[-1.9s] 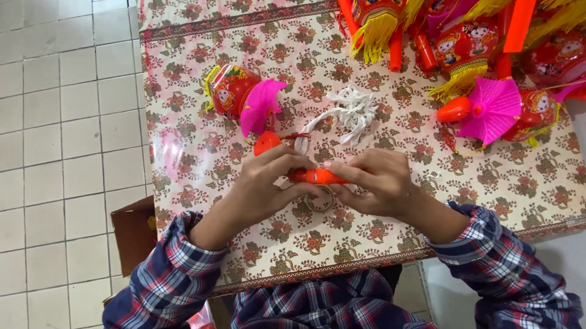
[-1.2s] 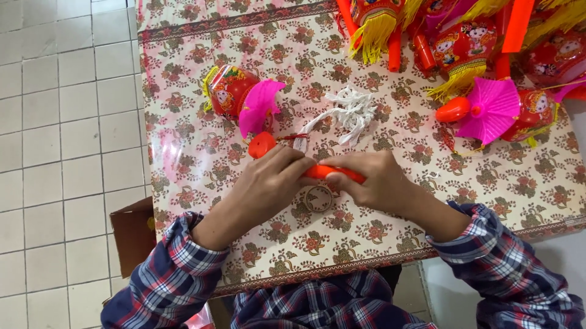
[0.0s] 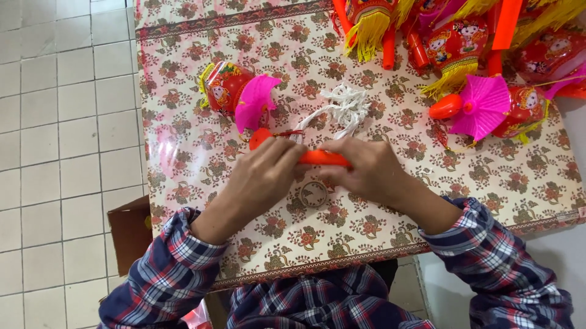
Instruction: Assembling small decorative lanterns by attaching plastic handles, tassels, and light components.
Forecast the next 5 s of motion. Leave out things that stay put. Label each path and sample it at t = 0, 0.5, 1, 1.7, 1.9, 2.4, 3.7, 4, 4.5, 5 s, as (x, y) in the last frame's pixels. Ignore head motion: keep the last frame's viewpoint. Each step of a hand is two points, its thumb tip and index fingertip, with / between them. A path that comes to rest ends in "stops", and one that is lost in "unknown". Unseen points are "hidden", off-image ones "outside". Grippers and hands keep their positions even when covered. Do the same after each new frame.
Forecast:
red lantern with pink roof and yellow fringe: (236, 92) (236, 92) (236, 92) (236, 92) (236, 92) (236, 92) (258, 130) (235, 117) (225, 131) (212, 145)
orange plastic lantern handle: (320, 158) (320, 164) (320, 169) (324, 175) (326, 185) (334, 146) (360, 133) (346, 136) (344, 140) (329, 162)
left hand: (308, 166)/(306, 153) (309, 172)/(306, 156) (310, 176)/(311, 160) (310, 179)/(311, 165) (311, 185)/(315, 174) (250, 127)/(252, 83) (253, 125)/(248, 116) (253, 129)/(238, 92) (226, 119)/(228, 89) (323, 162)/(311, 151)
right hand: (323, 168)/(320, 150) (332, 155)/(328, 170) (326, 174)/(317, 171) (323, 175)/(311, 178) (330, 179)/(316, 198) (336, 155)/(327, 148) (364, 138)/(346, 141) (352, 148)/(348, 134) (348, 150)/(343, 133) (331, 160)/(329, 159)

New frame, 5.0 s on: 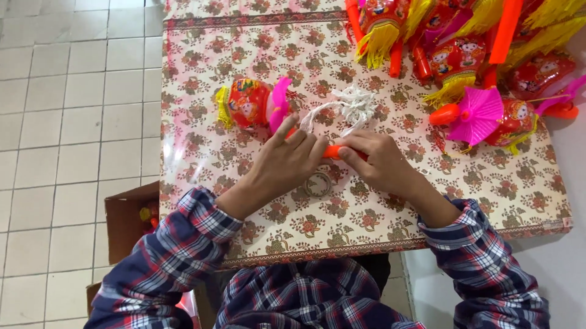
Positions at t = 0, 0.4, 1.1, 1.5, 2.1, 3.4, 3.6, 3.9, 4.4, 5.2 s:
left hand: (330, 150)/(318, 140) (325, 144)/(318, 141) (325, 155)/(305, 149) (316, 138)/(308, 142) (309, 135)/(300, 146) (316, 152)/(302, 146) (317, 155)/(304, 147) (318, 154)/(304, 144) (310, 143)/(304, 146) (319, 146)/(311, 139)
right hand: (338, 149)/(335, 150) (335, 158)/(337, 141) (339, 154)/(338, 152) (350, 136)/(328, 145) (329, 163)/(344, 163) (331, 148)/(339, 167) (332, 161)/(337, 148) (329, 163)/(329, 145) (330, 161)/(332, 144) (330, 160)/(335, 143)

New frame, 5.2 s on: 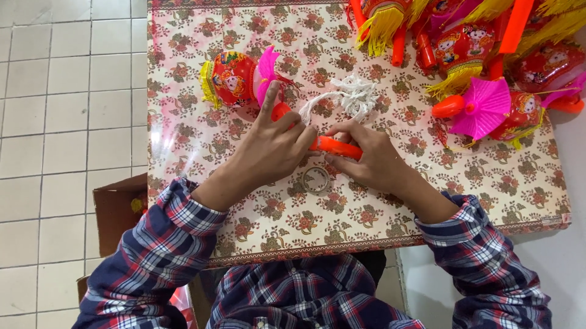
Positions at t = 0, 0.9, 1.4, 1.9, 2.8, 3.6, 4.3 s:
orange plastic lantern handle: (327, 144) (331, 152) (301, 120) (319, 129) (317, 133) (313, 109) (328, 133)
blue and silver battery: hidden (365, 160) (323, 178) (313, 175) stops
blue and silver battery: hidden hidden hidden hidden hidden (327, 164) (320, 176)
left hand: (317, 141)/(308, 134) (330, 159)/(328, 142) (313, 134)/(300, 126) (316, 141)/(305, 134) (325, 145)/(311, 118) (313, 133)/(298, 113) (325, 152)/(316, 129)
right hand: (328, 156)/(334, 138) (368, 170)/(351, 143) (318, 184)/(316, 173) (327, 162)/(325, 139) (351, 121)/(328, 128) (324, 150)/(323, 151) (332, 159)/(327, 134)

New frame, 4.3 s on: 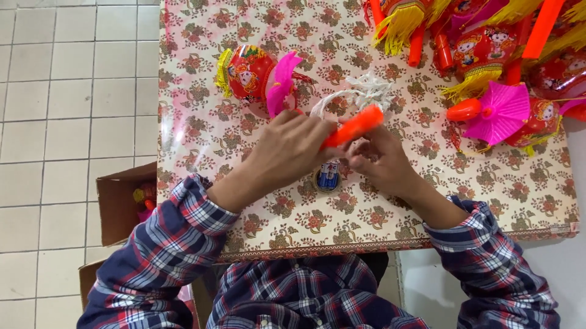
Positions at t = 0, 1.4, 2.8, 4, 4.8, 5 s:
orange plastic lantern handle: (344, 133) (349, 141) (349, 126) (351, 127) (347, 150) (354, 160)
left hand: (341, 152)/(331, 128) (339, 151)/(337, 129) (330, 140)/(330, 116) (329, 138)/(327, 112) (335, 155)/(341, 140) (337, 160)/(346, 154)
right hand: (347, 159)/(342, 133) (355, 151)/(364, 135) (404, 114)/(388, 126) (380, 133)/(375, 121) (362, 143)/(350, 161) (363, 148)/(364, 175)

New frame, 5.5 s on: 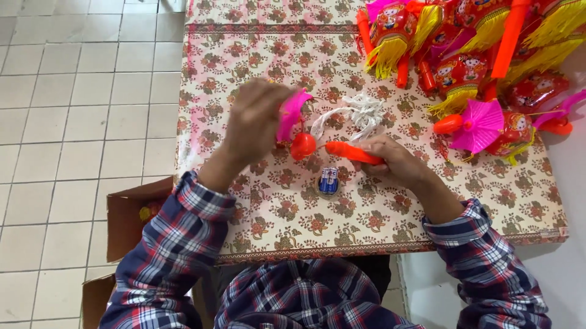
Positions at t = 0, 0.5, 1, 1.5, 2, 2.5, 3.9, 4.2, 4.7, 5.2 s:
red lantern with pink roof and yellow fringe: (282, 108) (282, 97) (304, 122) (298, 118) (297, 120) (310, 129) (314, 115) (314, 109) (315, 118) (322, 122)
orange plastic lantern handle: (354, 154) (370, 129) (374, 113) (350, 129) (353, 140) (353, 140) hidden hidden hidden hidden
frayed white rag: (362, 112) (362, 112) (362, 112) (362, 112) (366, 120) (370, 150) (345, 126) (323, 136) (344, 134) (354, 127)
left hand: (283, 109)/(300, 96) (289, 118)/(282, 76) (286, 96)/(314, 107) (273, 91)/(306, 100) (269, 94)/(305, 101) (290, 103)/(321, 109) (306, 140)/(310, 89) (310, 138)/(309, 90) (298, 124)/(304, 90) (290, 119)/(318, 94)
right hand: (365, 149)/(359, 172) (385, 129)/(368, 147) (376, 126)/(370, 115) (351, 135)/(358, 123) (359, 137)/(362, 114) (358, 146)/(381, 143) (342, 137)/(344, 115) (334, 161)/(326, 148) (354, 132)/(357, 124) (347, 136)/(347, 125)

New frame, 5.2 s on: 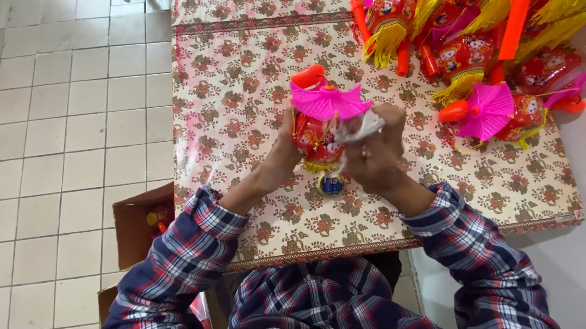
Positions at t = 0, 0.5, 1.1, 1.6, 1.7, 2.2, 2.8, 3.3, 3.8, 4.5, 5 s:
red lantern with pink roof and yellow fringe: (323, 126) (330, 120) (309, 120) (304, 118) (307, 118) (327, 114) (320, 110) (347, 119) (342, 129) (325, 110) (305, 94)
frayed white rag: (357, 128) (324, 145) (336, 132) (341, 131) (349, 133) (365, 121) (341, 128) (363, 157) (384, 152) (349, 140) (373, 110)
left hand: (289, 129)/(316, 95) (269, 133)/(323, 106) (244, 122)/(295, 83) (266, 138)/(296, 96) (300, 150)/(300, 99) (323, 146)/(317, 98) (329, 144)/(314, 108) (330, 139)/(323, 102) (341, 167)/(331, 122) (334, 142)/(312, 104) (311, 120)/(292, 87)
right hand: (350, 138)/(349, 126) (320, 161)/(310, 154) (344, 140)/(344, 104) (346, 148)/(342, 126) (352, 149)/(346, 130) (373, 133)/(360, 98) (363, 132)/(336, 101) (380, 121)/(355, 115) (383, 113)/(353, 119) (362, 112)/(338, 109) (389, 91)/(373, 110)

